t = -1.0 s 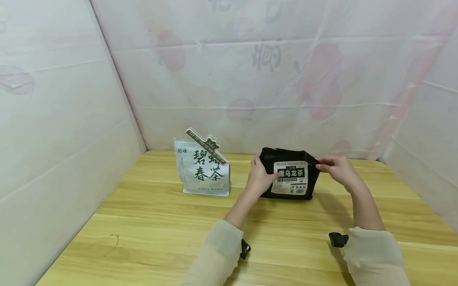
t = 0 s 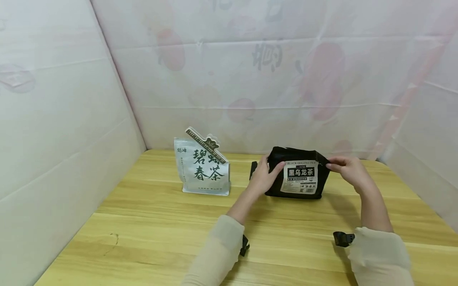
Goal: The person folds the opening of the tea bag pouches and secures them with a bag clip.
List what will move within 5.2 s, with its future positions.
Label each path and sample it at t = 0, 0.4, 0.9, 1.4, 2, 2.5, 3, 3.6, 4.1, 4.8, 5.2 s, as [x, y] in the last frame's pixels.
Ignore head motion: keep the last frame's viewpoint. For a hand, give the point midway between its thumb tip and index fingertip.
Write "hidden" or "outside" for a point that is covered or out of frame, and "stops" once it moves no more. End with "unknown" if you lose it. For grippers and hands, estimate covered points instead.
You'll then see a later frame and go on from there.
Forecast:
black oolong tea pouch: [297, 173] [296, 173] [296, 173] [296, 173] [296, 173] [296, 173] [296, 173] [292, 173] [281, 173] stops
black bag clip: [254, 169] [256, 170] [258, 170] [257, 179] [255, 185] [256, 191] [257, 191] [262, 191] [266, 188] [301, 151] [302, 141]
left hand: [284, 157] [275, 155] [267, 175] [266, 189] [266, 184] [265, 190] [267, 189] [273, 188] [281, 182] [315, 148] [317, 138]
right hand: [335, 162] [334, 163] [336, 162] [335, 162] [336, 162] [334, 162] [336, 162] [329, 162] [318, 162] stops

